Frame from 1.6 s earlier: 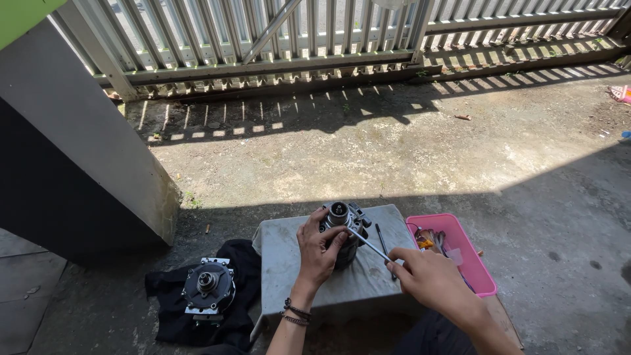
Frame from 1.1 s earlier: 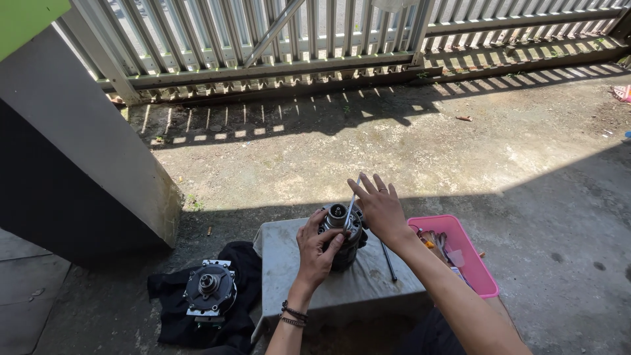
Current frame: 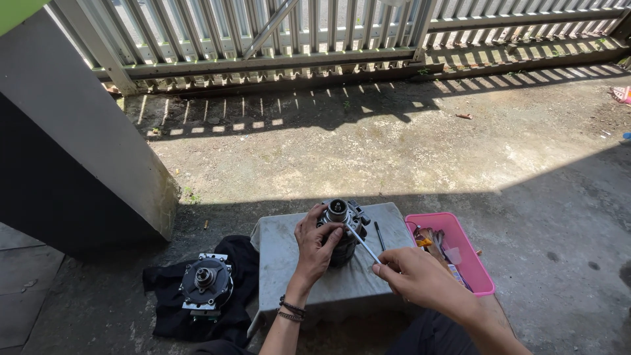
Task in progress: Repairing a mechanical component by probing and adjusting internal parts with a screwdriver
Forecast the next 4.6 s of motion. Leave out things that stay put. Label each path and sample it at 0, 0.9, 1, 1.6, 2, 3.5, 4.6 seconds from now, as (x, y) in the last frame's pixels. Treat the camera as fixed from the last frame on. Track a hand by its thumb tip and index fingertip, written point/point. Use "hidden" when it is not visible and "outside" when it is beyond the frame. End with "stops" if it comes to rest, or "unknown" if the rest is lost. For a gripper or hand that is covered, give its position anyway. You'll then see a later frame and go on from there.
silver L-shaped hex key: (374, 255) (373, 209) (366, 203) (354, 199) (379, 222) (360, 265) (331, 262)
right hand: (378, 269)/(387, 285) (386, 218)/(379, 196) (377, 212)/(368, 188) (352, 191)/(352, 180) (387, 229)/(399, 237) (361, 262)/(356, 271) (331, 258)/(325, 264)

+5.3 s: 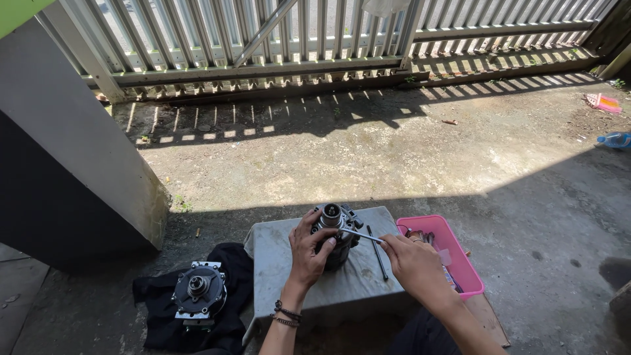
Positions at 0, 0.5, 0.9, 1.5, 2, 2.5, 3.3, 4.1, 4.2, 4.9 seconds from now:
silver L-shaped hex key: (374, 240) (344, 204) (347, 201) (373, 253) (355, 269) (372, 227) (359, 207) (365, 257) (374, 244) (344, 201)
left hand: (334, 240)/(340, 233) (337, 239)/(340, 233) (336, 228)/(341, 225) (340, 232)/(343, 232) (337, 233)/(340, 232) (338, 233)/(343, 231) (331, 224)/(340, 222) (339, 235)/(342, 230) stops
right hand: (383, 246)/(385, 241) (356, 209)/(341, 183) (350, 198)/(348, 189) (381, 270)/(386, 279) (354, 289)/(357, 291) (392, 230)/(383, 217) (366, 210)/(373, 210) (373, 271)/(374, 283) (387, 252)/(388, 249) (348, 197)/(338, 183)

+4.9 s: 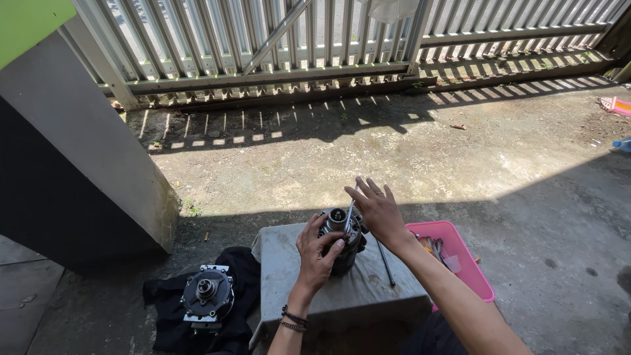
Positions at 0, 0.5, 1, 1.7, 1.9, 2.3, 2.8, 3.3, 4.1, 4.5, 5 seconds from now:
silver L-shaped hex key: (351, 207) (370, 216) (377, 255) (374, 220) (356, 206) (352, 207) (381, 238) (373, 259) (368, 222) (353, 209) (354, 204)
right hand: (355, 202)/(345, 189) (381, 217)/(384, 214) (383, 263)/(385, 271) (395, 229)/(381, 203) (362, 210)/(354, 188) (354, 204)/(353, 192) (394, 246)/(390, 244) (386, 276)/(385, 283) (386, 225)/(373, 202) (359, 206)/(346, 189) (355, 198)/(351, 185)

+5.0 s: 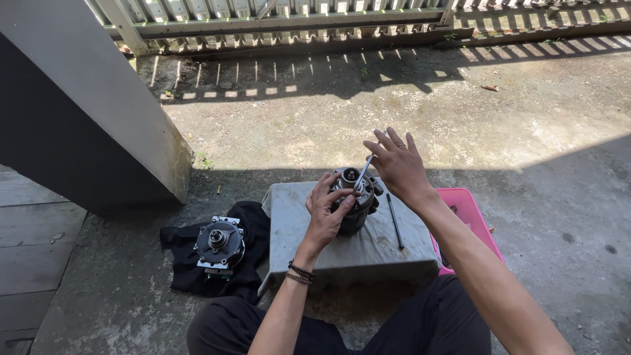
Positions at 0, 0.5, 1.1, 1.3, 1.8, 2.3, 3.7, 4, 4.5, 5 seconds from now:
silver L-shaped hex key: (367, 165) (393, 197) (380, 224) (384, 219) (373, 171) (365, 167) (388, 216) (383, 180) (367, 170) (392, 198)
right hand: (369, 159)/(366, 144) (410, 208)/(403, 207) (389, 241)/(387, 231) (401, 237)/(399, 223) (386, 177)/(372, 154) (367, 164)/(362, 152) (399, 228)/(403, 230) (401, 182)/(390, 167) (370, 163)/(366, 151) (400, 207)/(400, 204)

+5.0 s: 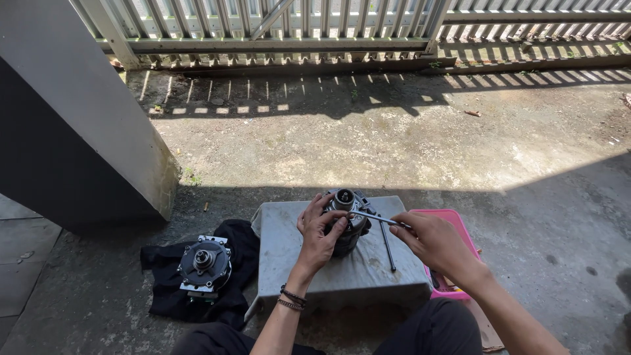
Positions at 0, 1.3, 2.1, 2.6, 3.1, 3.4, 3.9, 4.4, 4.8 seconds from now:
silver L-shaped hex key: (385, 220) (375, 201) (361, 193) (382, 193) (382, 231) (385, 229) (383, 236) (377, 241) (371, 249)
left hand: (349, 216)/(353, 213) (353, 222)/(355, 218) (355, 221)/(355, 218) (354, 220)/(354, 212) (357, 229)/(354, 221) (357, 229)/(354, 222) stops
right hand: (393, 230)/(393, 226) (387, 203)/(380, 187) (359, 186)/(356, 174) (388, 203)/(396, 210) (390, 239)/(394, 252) (390, 238)/(399, 250) (386, 245)/(399, 254) (378, 249)/(392, 263) (369, 256)/(385, 283)

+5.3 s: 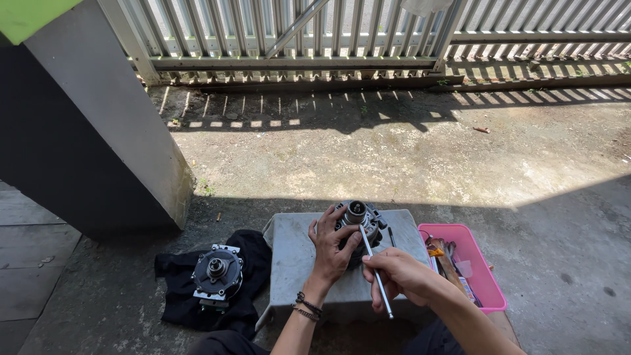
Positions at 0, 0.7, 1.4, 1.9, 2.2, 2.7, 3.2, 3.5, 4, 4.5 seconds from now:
silver L-shaped hex key: (375, 268) (357, 268) (390, 262) (389, 216) (377, 204) (368, 200) (409, 199) (404, 244) (383, 264) (382, 267)
right hand: (367, 258)/(372, 281) (358, 258)/(353, 272) (388, 261)/(386, 280) (400, 223)/(397, 201) (381, 206)/(375, 182) (361, 193)/(363, 182) (401, 205)/(407, 222) (402, 249)/(409, 271) (381, 267)/(389, 278) (381, 279)/(395, 278)

